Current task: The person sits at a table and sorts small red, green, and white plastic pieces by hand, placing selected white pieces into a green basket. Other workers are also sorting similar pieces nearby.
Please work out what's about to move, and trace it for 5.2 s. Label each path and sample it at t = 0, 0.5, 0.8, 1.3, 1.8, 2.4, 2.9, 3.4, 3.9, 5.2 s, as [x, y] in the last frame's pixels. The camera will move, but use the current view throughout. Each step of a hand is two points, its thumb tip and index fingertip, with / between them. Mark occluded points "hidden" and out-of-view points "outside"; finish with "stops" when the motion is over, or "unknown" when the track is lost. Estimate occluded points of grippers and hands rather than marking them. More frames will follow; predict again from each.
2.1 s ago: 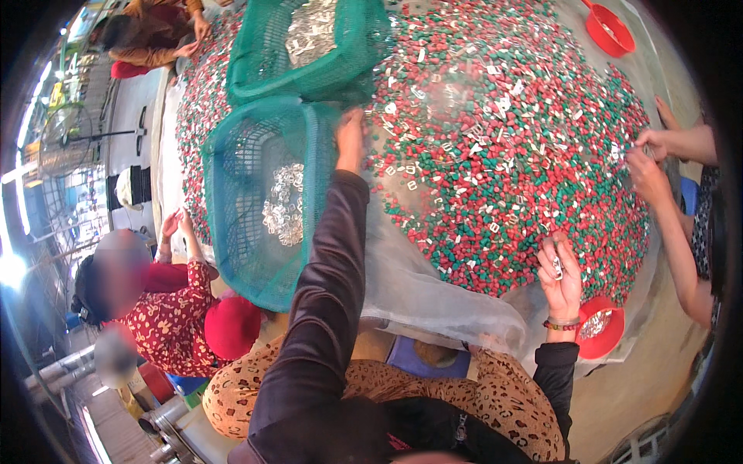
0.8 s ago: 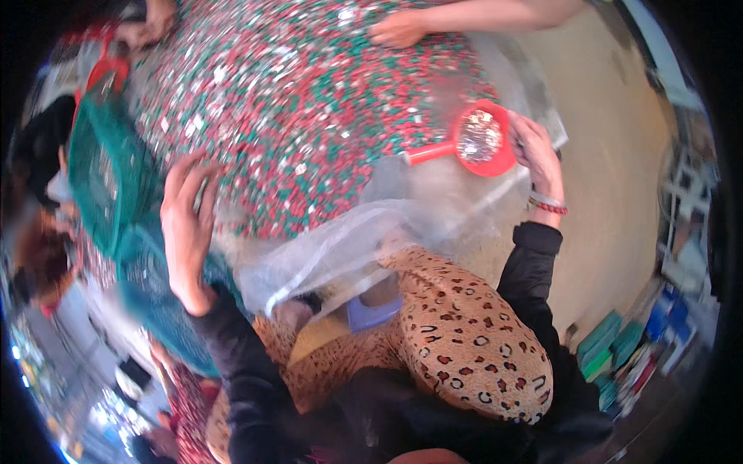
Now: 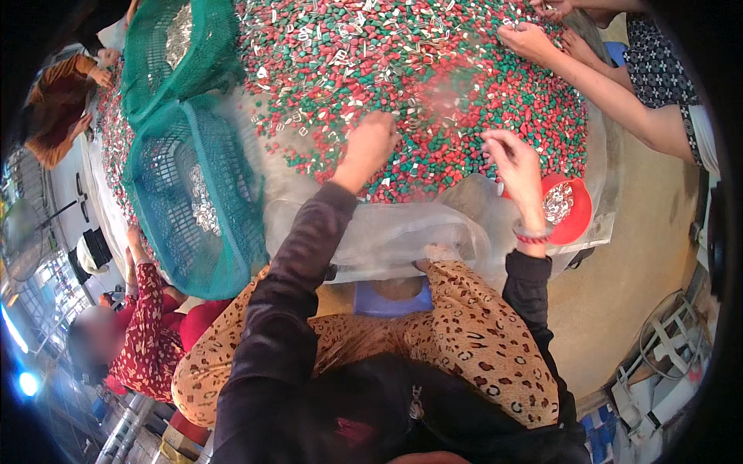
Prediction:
small silver metal buckles: hidden [474, 136] [461, 150] [457, 138] [565, 234] hidden hidden hidden hidden hidden
left hand: [398, 138]/[389, 127] [392, 126]/[391, 128] [447, 115]/[442, 108] [441, 126]/[435, 119] [414, 130]/[405, 120] [410, 135]/[412, 144] [422, 154]/[419, 143] [383, 120]/[390, 124] [353, 96]/[349, 90] [306, 129]/[306, 133]
right hand: [488, 142]/[484, 135] [474, 139]/[472, 136] [464, 150]/[465, 145] [467, 138]/[462, 136] [568, 229]/[569, 223] [456, 154]/[455, 143] [461, 120]/[459, 111] [467, 129]/[464, 122] [441, 112]/[442, 108] [360, 150]/[364, 148]

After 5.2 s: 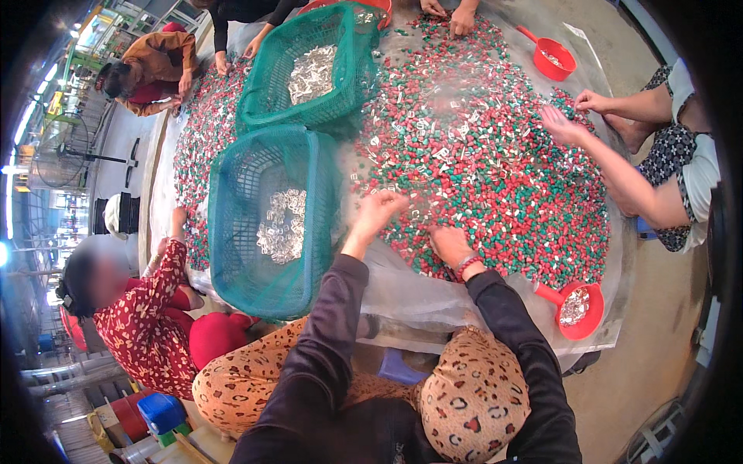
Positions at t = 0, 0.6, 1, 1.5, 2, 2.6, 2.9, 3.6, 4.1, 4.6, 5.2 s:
left hand: [404, 200]/[400, 204] [412, 217]/[408, 210] [424, 222]/[417, 217] [425, 219]/[420, 211] [418, 222]/[415, 219] [399, 208]/[403, 206] [414, 220]/[406, 214] [378, 183]/[378, 192] [396, 205]/[390, 201] [353, 156]/[351, 170] [373, 196]/[369, 188]
right hand: [431, 234]/[434, 234] [451, 234]/[442, 244] [474, 235]/[467, 232] [455, 231]/[449, 225] [468, 245]/[474, 223] [439, 246]/[426, 224] [458, 254]/[451, 229] [442, 230]/[445, 224] [440, 226]/[442, 223] [458, 234]/[455, 224] [456, 227]/[451, 216]

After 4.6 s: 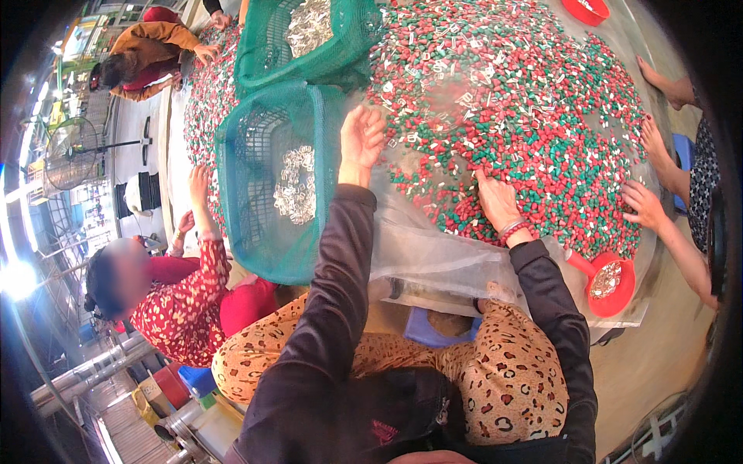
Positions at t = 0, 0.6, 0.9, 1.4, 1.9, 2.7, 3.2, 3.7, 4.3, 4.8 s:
left hand: [362, 107]/[362, 123] [392, 146]/[388, 137] [407, 149]/[401, 154] [377, 132]/[372, 135] [380, 138]/[373, 140] [383, 111]/[385, 112] [370, 131]/[364, 128] [402, 138]/[412, 128] [479, 188]/[478, 178] [492, 189]/[492, 187]
right hand: [487, 188]/[483, 177] [484, 181]/[479, 168] [483, 177]/[485, 175] [483, 184]/[485, 180] [482, 185]/[481, 179] [534, 196]/[538, 198] [503, 175]/[497, 156] [494, 204]/[481, 189] [514, 194]/[512, 187] [562, 197]/[555, 184]

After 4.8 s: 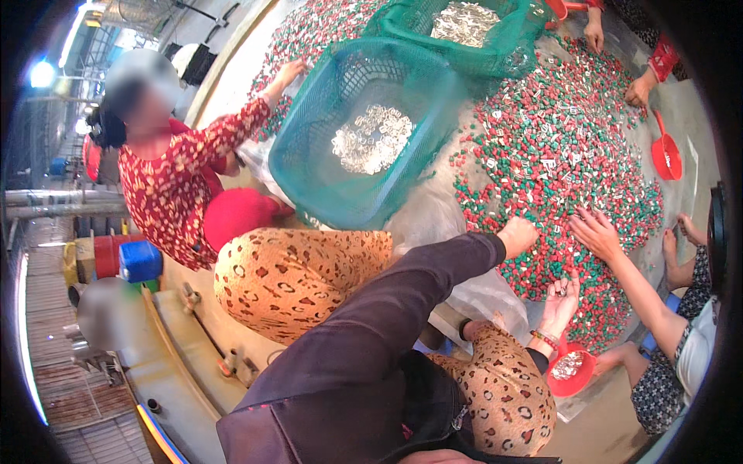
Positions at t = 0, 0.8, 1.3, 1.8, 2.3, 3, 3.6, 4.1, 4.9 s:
handful of silver metal buckles: hidden [530, 238] [535, 212] [392, 31] hidden hidden hidden hidden hidden
left hand: [521, 241]/[522, 239] [537, 220]/[542, 227] [530, 187]/[543, 185] [386, 15]/[412, 14] [324, 121]/[332, 119] [373, 109]/[374, 103] [425, 137]/[429, 123] [376, 167]/[380, 146] [344, 144]/[353, 129]
right hand: [572, 276]/[571, 265] [567, 238]/[566, 218] [549, 228]/[544, 210] [573, 259]/[571, 245] [578, 276]/[576, 264] [571, 268]/[568, 257] [607, 281]/[604, 271] [610, 454]/[619, 442] [583, 426]/[583, 422]

